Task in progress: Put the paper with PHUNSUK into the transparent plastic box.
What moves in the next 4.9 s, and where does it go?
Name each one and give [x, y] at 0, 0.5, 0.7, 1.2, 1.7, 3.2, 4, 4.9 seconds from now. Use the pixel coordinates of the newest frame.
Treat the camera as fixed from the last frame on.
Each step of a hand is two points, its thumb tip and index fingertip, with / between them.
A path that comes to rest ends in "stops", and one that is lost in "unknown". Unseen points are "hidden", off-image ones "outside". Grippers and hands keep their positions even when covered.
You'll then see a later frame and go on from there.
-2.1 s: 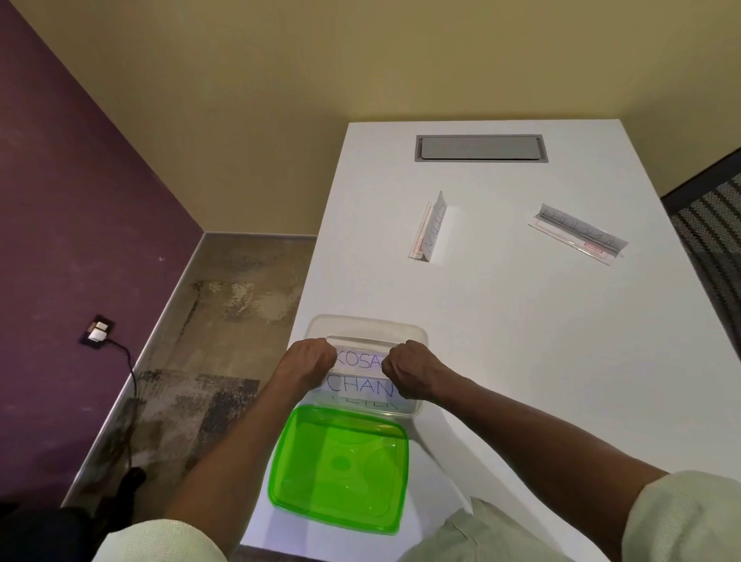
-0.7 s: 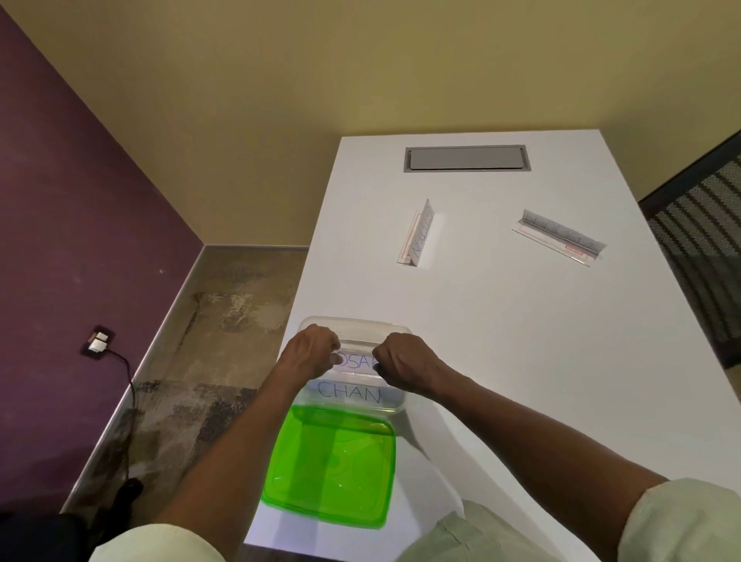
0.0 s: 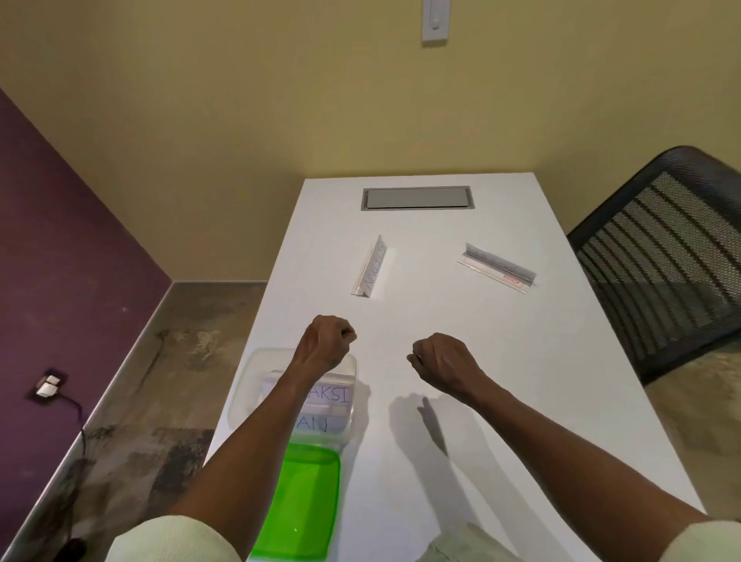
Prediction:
PHUNSUK paper name card: [498, 268] [498, 268] [498, 268] [498, 268] [498, 268] [498, 270] [497, 269] [493, 318]
left hand: [344, 338]/[347, 346] [393, 317]/[398, 326] [413, 312]/[420, 320] [437, 285]/[447, 294] [446, 252]/[455, 256] [467, 243]/[462, 254] [455, 265]/[455, 266] [452, 318]/[453, 322]
right hand: [422, 364]/[437, 363] [499, 343]/[516, 351] [529, 340]/[547, 342] [557, 330]/[567, 333] [557, 302]/[563, 305] [542, 275]/[537, 284] [541, 282]/[538, 285] [542, 331]/[538, 331]

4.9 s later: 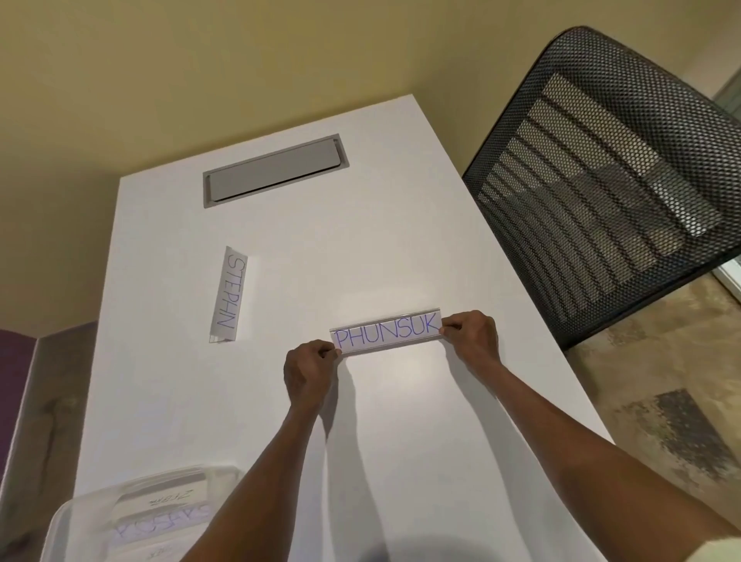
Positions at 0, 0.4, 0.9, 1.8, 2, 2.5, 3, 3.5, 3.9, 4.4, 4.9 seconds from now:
PHUNSUK paper name card: [387, 331] [388, 338] [389, 337] [388, 337] [389, 336] [388, 339] [360, 340] [299, 364] [225, 407] [148, 483] [127, 526]
left hand: [335, 352]/[337, 357] [337, 359]/[326, 369] [319, 358]/[320, 347] [332, 341]/[339, 328] [330, 337]/[340, 330] [326, 339]/[336, 329] [274, 342]/[294, 329] [195, 383]/[217, 355] [94, 445]/[128, 407] [17, 527]/[49, 492] outside/[35, 543]
right hand: [447, 333]/[442, 334] [450, 345]/[463, 347] [452, 334]/[448, 320] [444, 330]/[434, 313] [452, 333]/[442, 324] [445, 330]/[447, 329] [427, 329]/[421, 331] [378, 351]/[375, 349] [301, 398]/[297, 385] [213, 477]/[213, 456] [181, 525]/[187, 505]

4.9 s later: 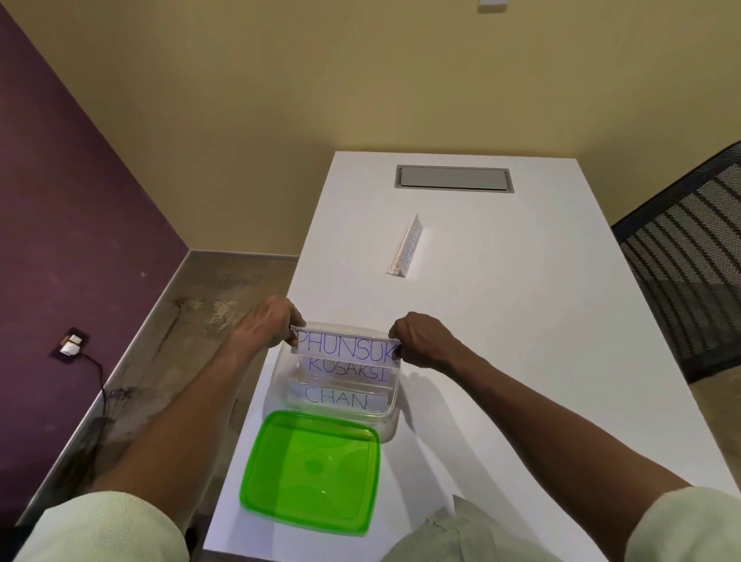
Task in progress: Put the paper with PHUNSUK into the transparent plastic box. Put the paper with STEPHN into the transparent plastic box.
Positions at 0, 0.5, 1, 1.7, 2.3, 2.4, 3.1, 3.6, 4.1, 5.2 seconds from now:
PHUNSUK paper name card: [346, 346] [343, 361] [342, 363] [344, 366] [345, 367] [342, 359] stops
left hand: [289, 339]/[297, 328] [292, 348]/[300, 342] [281, 366]/[294, 358] [287, 373]/[299, 363] [305, 343]/[304, 349] [309, 339]/[305, 348] [357, 299]/[358, 311] [389, 288]/[395, 297] [394, 256]/[400, 263] [418, 209]/[415, 212]
right hand: [400, 350]/[402, 342] [393, 350]/[390, 346] [400, 358]/[392, 365] [391, 362]/[387, 366] [391, 343]/[390, 352] [391, 340]/[393, 349] [446, 317]/[454, 325] [481, 297]/[488, 307] [474, 286]/[482, 293] [406, 276]/[401, 278]

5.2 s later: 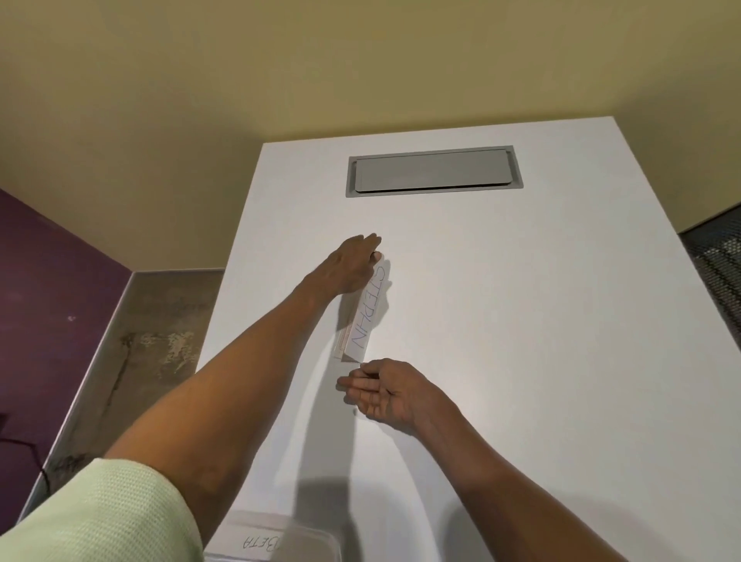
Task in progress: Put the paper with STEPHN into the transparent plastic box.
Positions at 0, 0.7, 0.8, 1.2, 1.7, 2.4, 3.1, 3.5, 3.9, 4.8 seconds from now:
STEPHN paper name card: [365, 311] [363, 311] [364, 309] [385, 288] [430, 316] [472, 372] [475, 395] stops
left hand: [371, 253]/[367, 256] [360, 252]/[366, 257] [357, 249]/[367, 250] [353, 233]/[358, 222] [367, 294]/[363, 279] [398, 388]/[412, 377] [396, 421]/[404, 424] [390, 395]/[393, 371] [402, 404]/[410, 375] [406, 375]/[414, 369]
right hand: [359, 373]/[351, 379] [360, 360]/[343, 368] [364, 359]/[345, 368] [389, 357]/[385, 356] [481, 376]/[479, 374] [552, 394]/[543, 379] [553, 421]/[554, 428] [562, 417]/[562, 404] [556, 426]/[546, 386] [559, 426]/[550, 415]

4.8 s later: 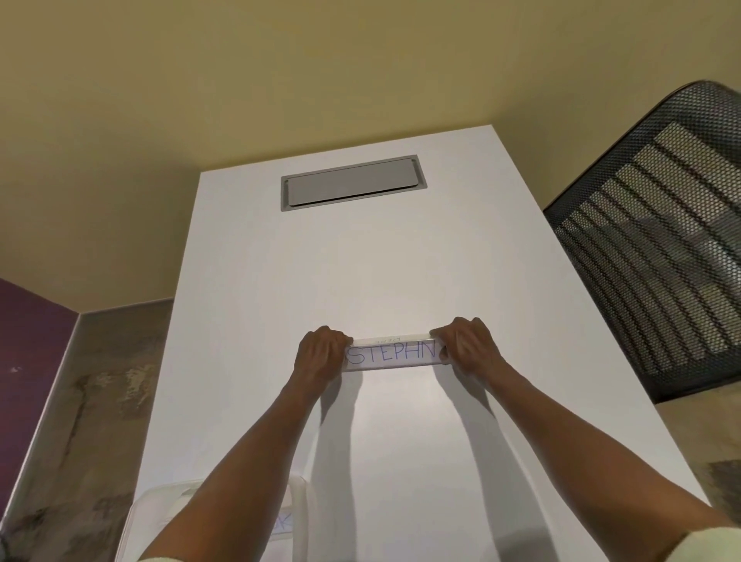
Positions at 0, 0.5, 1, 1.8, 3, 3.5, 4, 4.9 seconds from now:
STEPHN paper name card: [395, 351] [385, 351] [361, 375] [271, 475] outside outside outside [402, 444]
left hand: [339, 344]/[347, 340] [316, 350]/[330, 341] [273, 380]/[291, 353] [137, 497]/[185, 466] outside outside outside [141, 559]/[141, 542]
right hand: [459, 363]/[451, 355] [454, 351]/[441, 343] [446, 377]/[434, 363] [363, 485]/[367, 475] outside outside outside [258, 544]/[269, 521]

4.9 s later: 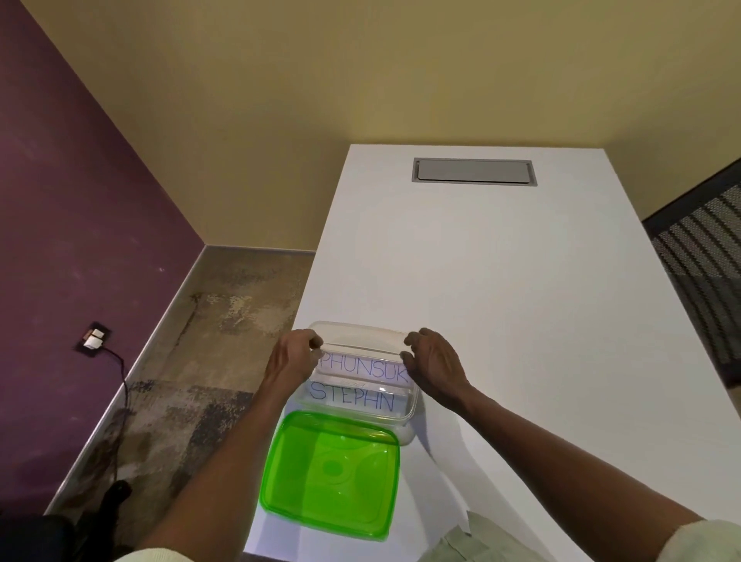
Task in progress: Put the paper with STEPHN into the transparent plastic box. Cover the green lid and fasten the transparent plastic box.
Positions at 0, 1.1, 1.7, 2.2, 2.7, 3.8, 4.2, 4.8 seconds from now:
transparent plastic box: [360, 378] [357, 377] [427, 340] [498, 317] [506, 315] stops
left hand: [320, 352]/[318, 344] [299, 356]/[295, 350] [369, 320]/[366, 315] [440, 301]/[453, 298] [451, 298]/[457, 289] [381, 329]/[384, 325] [328, 377]/[322, 375] [300, 430]/[279, 425]
right hand: [407, 354]/[412, 347] [417, 375]/[422, 377] [501, 338]/[503, 352] [572, 315]/[588, 325] [576, 308]/[590, 312] [581, 323]/[588, 326] [482, 384]/[481, 395] [410, 463]/[404, 457]

